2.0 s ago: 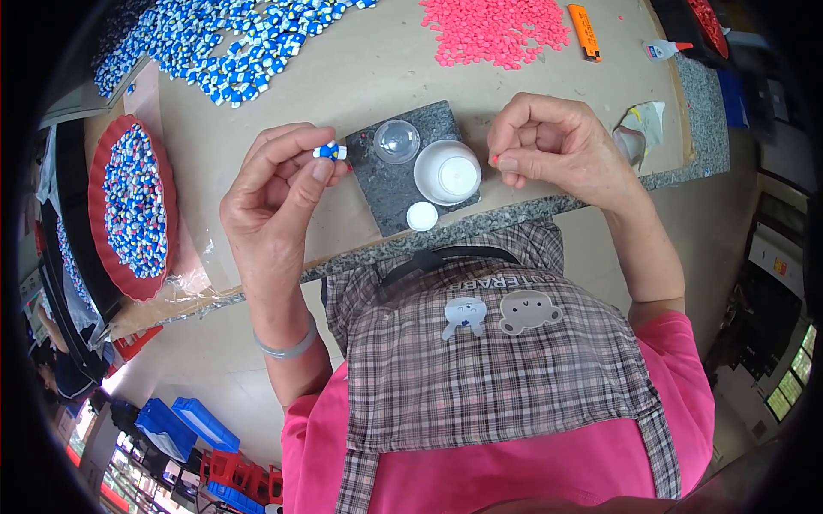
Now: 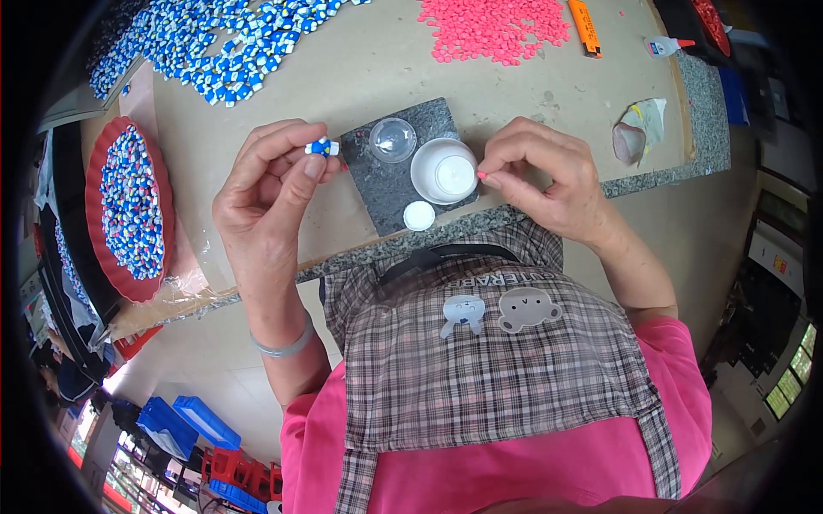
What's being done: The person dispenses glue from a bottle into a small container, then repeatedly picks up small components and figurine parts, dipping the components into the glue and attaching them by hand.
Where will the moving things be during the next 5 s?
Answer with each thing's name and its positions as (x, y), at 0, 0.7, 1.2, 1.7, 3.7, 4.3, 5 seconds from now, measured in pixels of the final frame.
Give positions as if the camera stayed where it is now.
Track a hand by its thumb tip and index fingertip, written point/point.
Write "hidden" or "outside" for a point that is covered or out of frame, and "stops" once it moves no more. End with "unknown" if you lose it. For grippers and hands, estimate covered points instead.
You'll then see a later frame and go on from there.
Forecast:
small pink component: (482, 175) (590, 140) (597, 150) (604, 159) stops
right hand: (494, 178)/(492, 169) (597, 144)/(600, 144) (608, 163)/(611, 164) (612, 155)/(617, 154) (611, 166)/(609, 159) (609, 129)/(603, 117) (561, 36)/(543, 13)

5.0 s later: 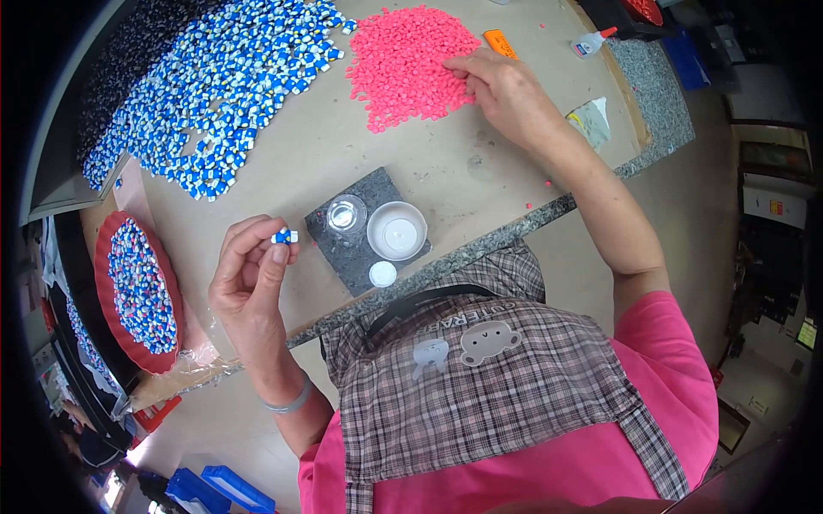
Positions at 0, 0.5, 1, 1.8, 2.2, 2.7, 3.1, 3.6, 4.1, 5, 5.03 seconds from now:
blue and white figurine: (284, 236) (283, 237) (283, 239) (280, 239) (285, 241) (298, 237) (298, 235) (296, 238) (301, 244) (382, 255) (383, 255)
small pink component: hidden (474, 128) (475, 133) (478, 141) (466, 156) (448, 177) (431, 222) (422, 234) (418, 232) (391, 254) (391, 254)
left hand: (282, 247)/(276, 223) (280, 246)/(276, 226) (280, 246)/(276, 226) (279, 246)/(271, 224) (285, 250)/(278, 228) (296, 246)/(291, 223) (296, 244)/(291, 222) (294, 247)/(288, 224) (303, 255)/(294, 230) (380, 263)/(377, 241) (380, 263)/(377, 242)
right hand: (482, 72)/(460, 55) (491, 114)/(490, 108) (479, 136)/(480, 129) (492, 136)/(486, 131) (492, 143)/(494, 135) (457, 177)/(462, 171) (434, 219)/(443, 192) (424, 227)/(436, 201) (428, 230)/(435, 200) (398, 253)/(413, 214) (399, 253)/(413, 214)

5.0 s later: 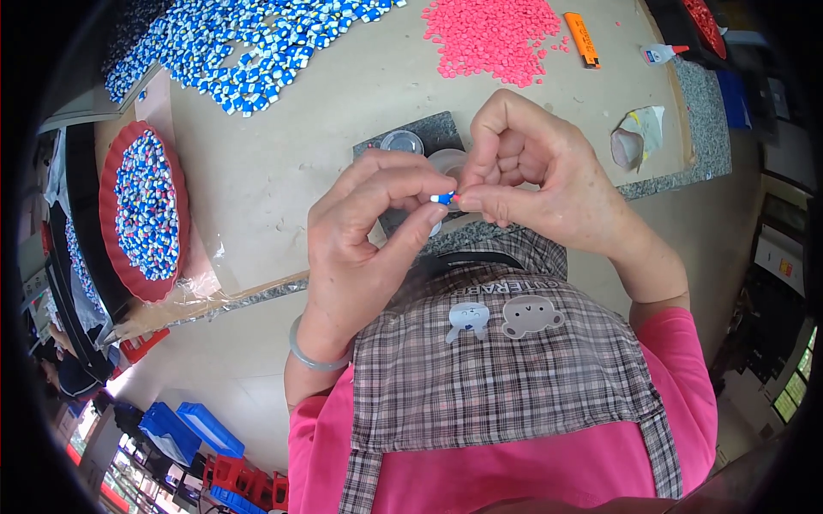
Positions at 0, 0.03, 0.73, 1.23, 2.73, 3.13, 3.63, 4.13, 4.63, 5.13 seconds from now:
blue and white figurine: (444, 198) (444, 198) (443, 204) (324, 156) (236, 118) hidden hidden hidden (350, 177) (351, 187)
blue and white figurine: hidden hidden hidden hidden (270, 88) (318, 129) (344, 143) (380, 152) (388, 163) (395, 168)
small pink component: (455, 198) (456, 198) (375, 170) (325, 155) hidden hidden hidden hidden (345, 183) (348, 193)
small pink component: hidden hidden hidden hidden (515, 128) (512, 139) (507, 153) (503, 167) (481, 182) (478, 180)
left hand: (438, 207)/(442, 181) (438, 206)/(443, 182) (437, 209)/(443, 192) (319, 164)/(318, 126) (267, 88)/(266, 78) (293, 127)/(316, 103) (322, 138)/(347, 116) (363, 154)/(379, 125) (382, 170)/(382, 136) (396, 181)/(397, 150)
right hand: (464, 198)/(489, 160) (464, 198)/(489, 160) (464, 192)/(494, 163) (554, 95)/(561, 88) (519, 126)/(504, 124) (520, 120)/(512, 118) (518, 139)/(520, 123) (509, 162)/(520, 141) (486, 182)/(505, 161) (488, 181)/(506, 163)

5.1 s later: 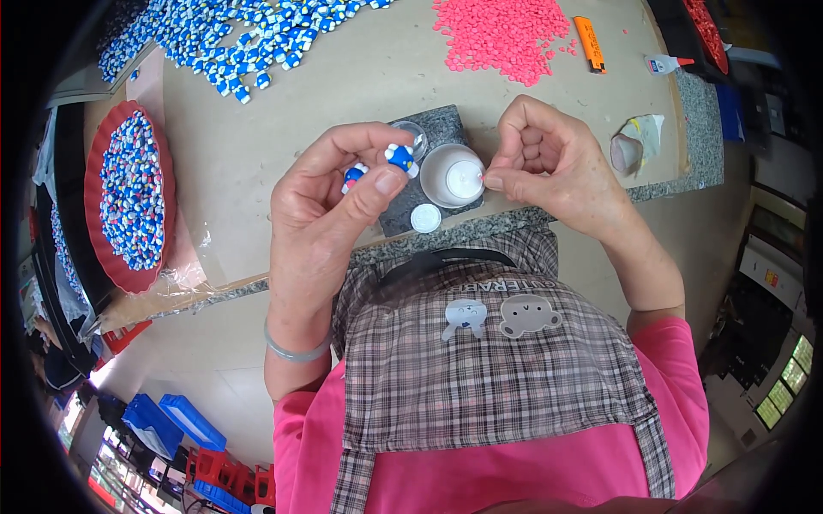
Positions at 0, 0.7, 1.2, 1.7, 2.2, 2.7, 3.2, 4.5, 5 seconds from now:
blue and white figurine: (354, 177) (410, 184) (429, 184) (376, 173) (323, 165) hidden hidden hidden hidden
blue and white figurine: (401, 159) (468, 174) (478, 179) (475, 186) (325, 132) hidden hidden hidden hidden
blue and white figurine: hidden hidden hidden hidden hidden hidden (289, 62) (327, 130) (339, 139)
small pink component: (350, 184) (408, 191) (427, 192) hidden hidden hidden hidden hidden hidden
small pink component: (482, 177) (508, 176) (493, 176) (408, 154) (322, 139) hidden hidden hidden hidden
left hand: (402, 173)/(404, 141) (467, 190)/(467, 161) (477, 192)/(475, 168) (468, 196)/(476, 174) (305, 142)/(316, 110) (272, 100)/(270, 84) (300, 63)/(282, 63) (306, 112)/(328, 112) (320, 123)/(345, 117)
right hand: (492, 179)/(512, 161) (522, 172)/(530, 143) (502, 171)/(530, 148) (493, 182)/(520, 156) (552, 82)/(557, 73) (563, 88)/(561, 86) (531, 135)/(522, 130) (492, 181)/(506, 149) (493, 175)/(502, 151)

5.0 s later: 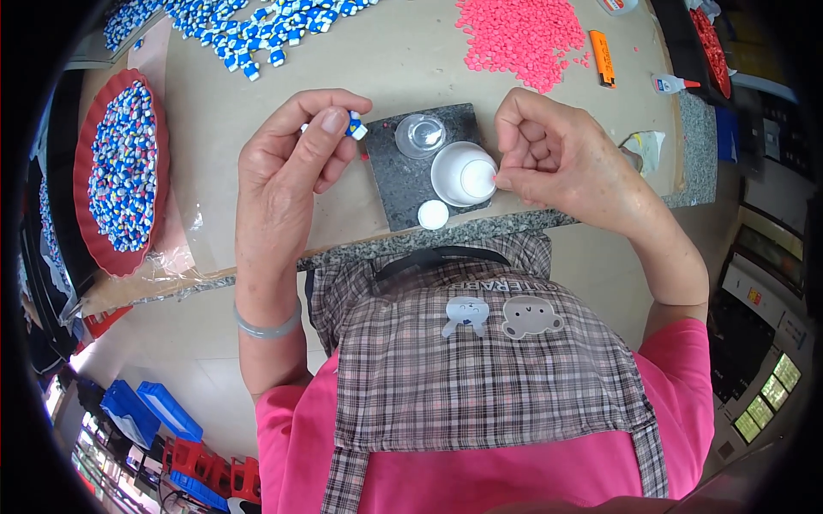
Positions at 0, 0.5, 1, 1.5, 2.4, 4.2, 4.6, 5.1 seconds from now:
blue and white figurine: (355, 126) (460, 158) (484, 169) (475, 167) hidden hidden hidden hidden
blue and white figurine: hidden hidden hidden hidden hidden (318, 78) (311, 77) (294, 76)
small pink component: (494, 179) (518, 164) (502, 171) (485, 171) hidden hidden hidden hidden
small pink component: hidden hidden hidden hidden (548, 105) hidden (526, 135) (513, 167)
left hand: (338, 107)/(362, 103) (452, 171)/(461, 142) (479, 176)/(485, 155) (464, 176)/(473, 151) (235, 77)/(230, 57) (300, 98)/(296, 78) (322, 78)/(309, 72) (310, 75)/(306, 67)
right hand: (504, 177)/(516, 154) (524, 165)/(543, 130) (512, 171)/(534, 142) (504, 162)/(528, 151) (565, 112)/(563, 105) (560, 129)/(564, 127) (535, 142)/(543, 133) (518, 165)/(534, 141)

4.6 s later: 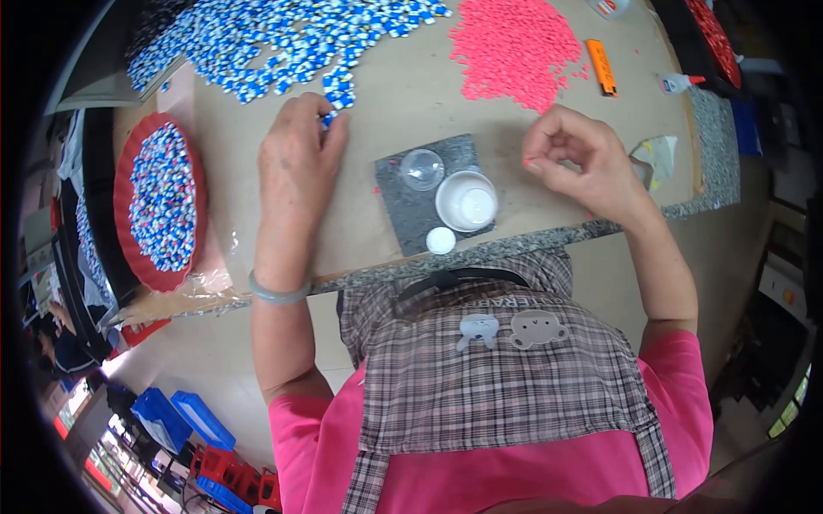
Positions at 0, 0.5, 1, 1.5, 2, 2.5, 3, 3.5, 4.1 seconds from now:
blue and white figurine: (328, 118) (312, 119) (338, 145) (427, 184) (467, 198) (463, 200) (300, 165) hidden hidden
small pink component: (527, 159) (511, 193) (496, 208) (500, 202) (481, 200) hidden hidden hidden hidden
left hand: (338, 118)/(326, 113) (326, 117)/(322, 109) (333, 147)/(341, 132) (420, 190)/(426, 165) (462, 206)/(475, 180) (459, 203)/(476, 178) (284, 176)/(296, 152) (254, 156)/(263, 147) (310, 108)/(303, 95)
right hand: (536, 164)/(543, 156) (515, 191)/(531, 166) (505, 204)/(520, 178) (504, 202)/(527, 168) (491, 196)/(514, 163) (481, 191)/(508, 172) (564, 122)/(567, 114) (555, 128)/(556, 121) (560, 131)/(553, 122)

